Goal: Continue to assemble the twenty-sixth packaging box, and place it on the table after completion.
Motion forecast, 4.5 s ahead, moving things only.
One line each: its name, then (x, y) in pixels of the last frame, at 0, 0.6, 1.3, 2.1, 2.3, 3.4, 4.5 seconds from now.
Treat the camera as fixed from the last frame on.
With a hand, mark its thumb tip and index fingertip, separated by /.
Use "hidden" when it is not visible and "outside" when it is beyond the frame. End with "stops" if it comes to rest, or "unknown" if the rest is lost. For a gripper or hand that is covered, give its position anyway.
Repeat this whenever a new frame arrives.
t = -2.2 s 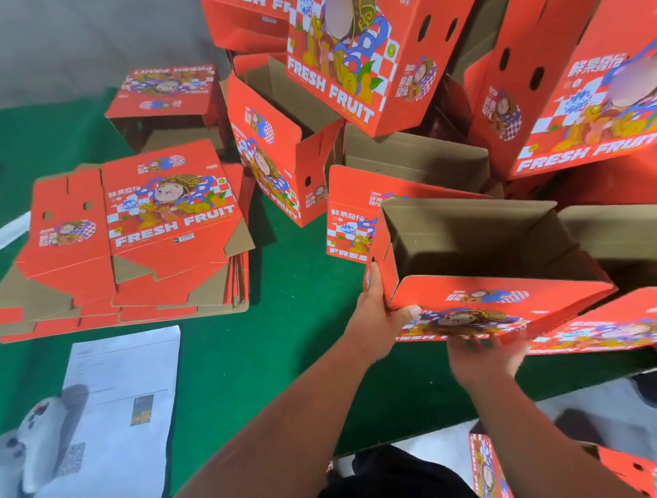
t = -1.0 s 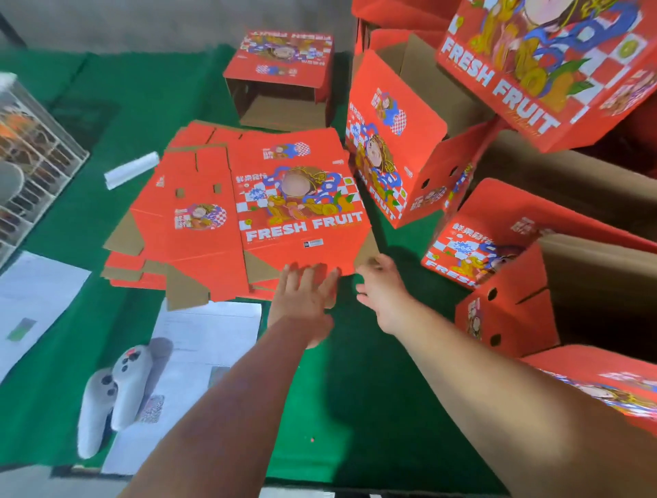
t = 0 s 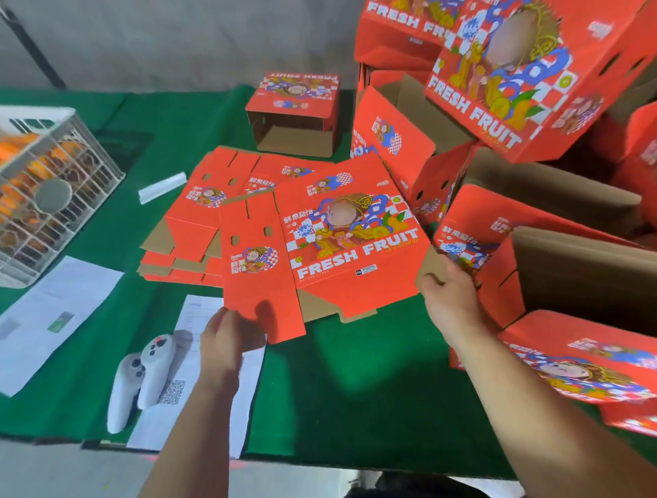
red fresh fruit cardboard box: (323, 246) (347, 243) (372, 245) (380, 223) (372, 206) (422, 288) (416, 290)
left hand: (244, 316)/(249, 318) (279, 320)/(284, 309) (203, 260)/(219, 270) (253, 207)/(237, 141) (246, 194)/(231, 140) (319, 216)/(317, 196) (315, 235)/(326, 175)
right hand: (425, 276)/(427, 258) (469, 277)/(456, 248) (540, 246)/(527, 219) (634, 107)/(611, 136) (589, 120)/(609, 163) (559, 212)/(545, 191) (385, 304)/(386, 239)

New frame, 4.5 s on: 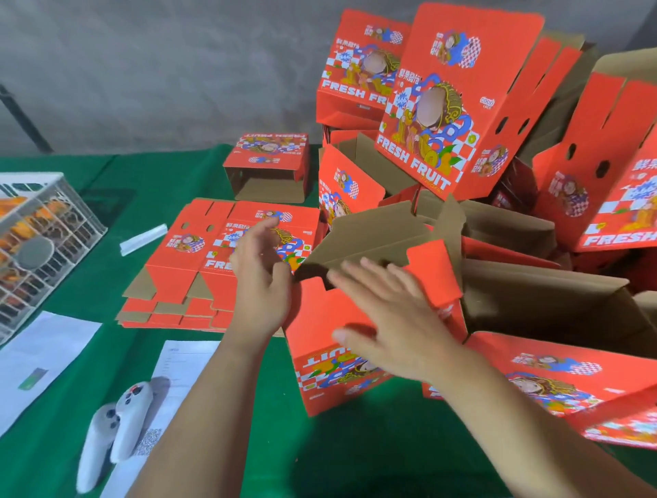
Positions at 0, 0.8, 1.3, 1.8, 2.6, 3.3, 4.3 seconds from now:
red fresh fruit cardboard box: (370, 313) (356, 315) (361, 313) (362, 318) (360, 323) (380, 250) (648, 206)
left hand: (276, 270)/(282, 221) (332, 297)/(333, 274) (341, 265)/(305, 222) (348, 282)/(315, 253) (286, 253)/(293, 274) (305, 280)/(275, 235) (483, 304)/(486, 257)
right hand: (339, 326)/(337, 270) (374, 281)/(411, 222) (400, 282)/(405, 272) (372, 275)/(402, 237) (381, 265)/(415, 236) (489, 236)/(514, 239) (509, 291)/outside

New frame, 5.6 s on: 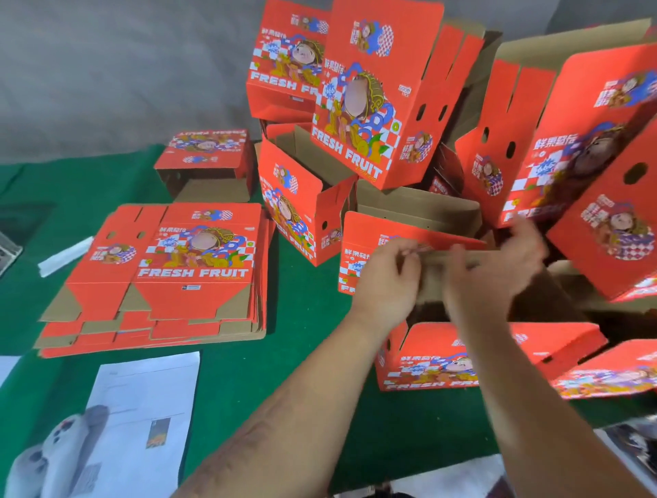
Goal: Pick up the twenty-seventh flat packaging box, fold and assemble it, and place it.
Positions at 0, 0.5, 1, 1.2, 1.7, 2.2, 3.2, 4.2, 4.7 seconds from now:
red fresh fruit cardboard box: (169, 262) (169, 262) (169, 262) (169, 261) (224, 285) (250, 280) (284, 304) (307, 273) (321, 297)
left hand: (409, 257)/(418, 247) (286, 269)/(295, 255) (235, 316)/(227, 295) (225, 338)/(231, 294) (228, 370)/(174, 333) (192, 349)/(190, 344) (224, 340)/(222, 325) (215, 290)/(217, 313) (231, 296)/(238, 293)

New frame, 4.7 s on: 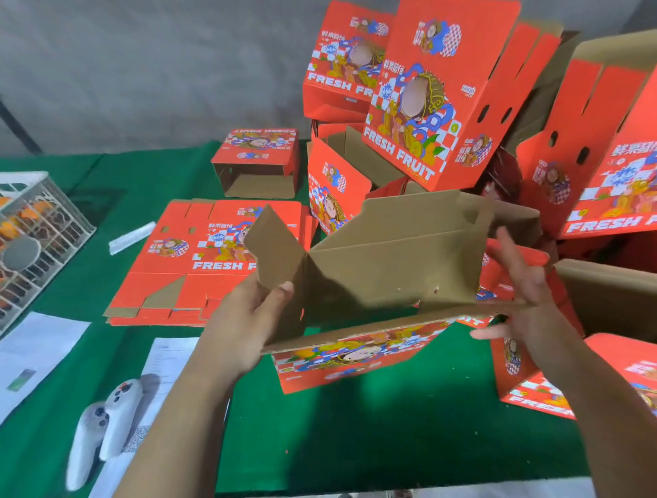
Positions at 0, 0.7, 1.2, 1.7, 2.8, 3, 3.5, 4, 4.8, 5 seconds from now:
red fresh fruit cardboard box: (370, 293) (371, 292) (375, 296) (371, 305) (377, 329) (377, 330) (365, 318) (350, 252) (527, 124) (533, 120)
left hand: (287, 282)/(291, 281) (279, 273)/(243, 251) (303, 282)/(313, 267) (351, 287)/(337, 251) (349, 297)/(297, 246) (304, 262)/(341, 297) (277, 310)/(263, 258) (302, 299)/(291, 282) (467, 206)/(432, 176) (482, 221)/(462, 181)

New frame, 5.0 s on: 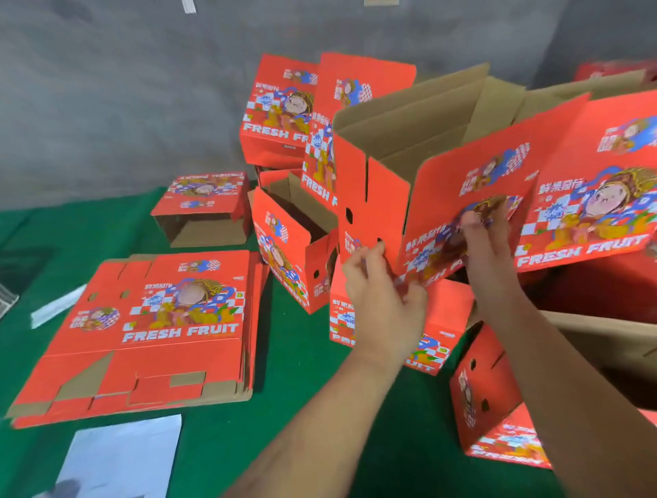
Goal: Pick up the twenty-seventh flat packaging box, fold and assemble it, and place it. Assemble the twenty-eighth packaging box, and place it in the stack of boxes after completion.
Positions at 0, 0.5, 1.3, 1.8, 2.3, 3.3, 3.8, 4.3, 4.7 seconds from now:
red fresh fruit cardboard box: (447, 180) (530, 153) (488, 204) stops
red fresh fruit cardboard box: (144, 329) (144, 329) (144, 329) (160, 325) (205, 346) (231, 341) (262, 316) (283, 330) (261, 334)
left hand: (410, 284)/(387, 243) (411, 275)/(417, 250) (255, 332)/(258, 322) (231, 398)/(237, 355) (125, 412)/(128, 410) (193, 402)/(126, 386) (237, 393)/(211, 341) (312, 450)/(255, 373) (222, 431)/(211, 387)
right hand: (458, 216)/(495, 198) (457, 215)/(499, 211) (272, 336)/(277, 309) (234, 358)/(248, 343) (303, 348)/(292, 344) (245, 371)/(275, 325) (325, 357)/(342, 377) (290, 408)/(288, 410) (309, 337)/(316, 318)

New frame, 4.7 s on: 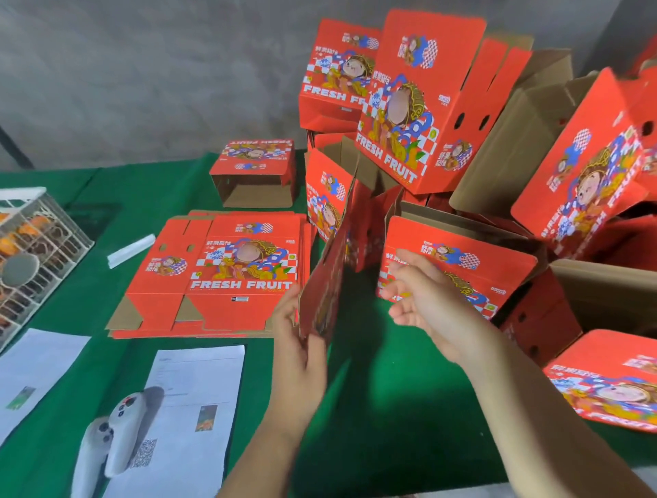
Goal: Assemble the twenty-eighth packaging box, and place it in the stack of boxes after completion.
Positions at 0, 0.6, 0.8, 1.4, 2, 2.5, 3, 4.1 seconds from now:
red fresh fruit cardboard box: (334, 267) (303, 312) (329, 307) (373, 302) (402, 285) (403, 290) (391, 292) (397, 312)
left hand: (311, 333)/(306, 294) (206, 323)/(211, 316) (241, 308)/(247, 305) (297, 310)/(292, 280) (296, 273)/(317, 283) (310, 296)/(315, 273) (351, 271)/(329, 228) (368, 282)/(336, 255)
right hand: (388, 262)/(389, 251) (402, 243)/(413, 233) (430, 240)/(432, 236) (421, 267)/(444, 224) (476, 266)/(460, 261) (445, 283)/(496, 224) (450, 287)/(443, 241) (446, 258)/(448, 253)

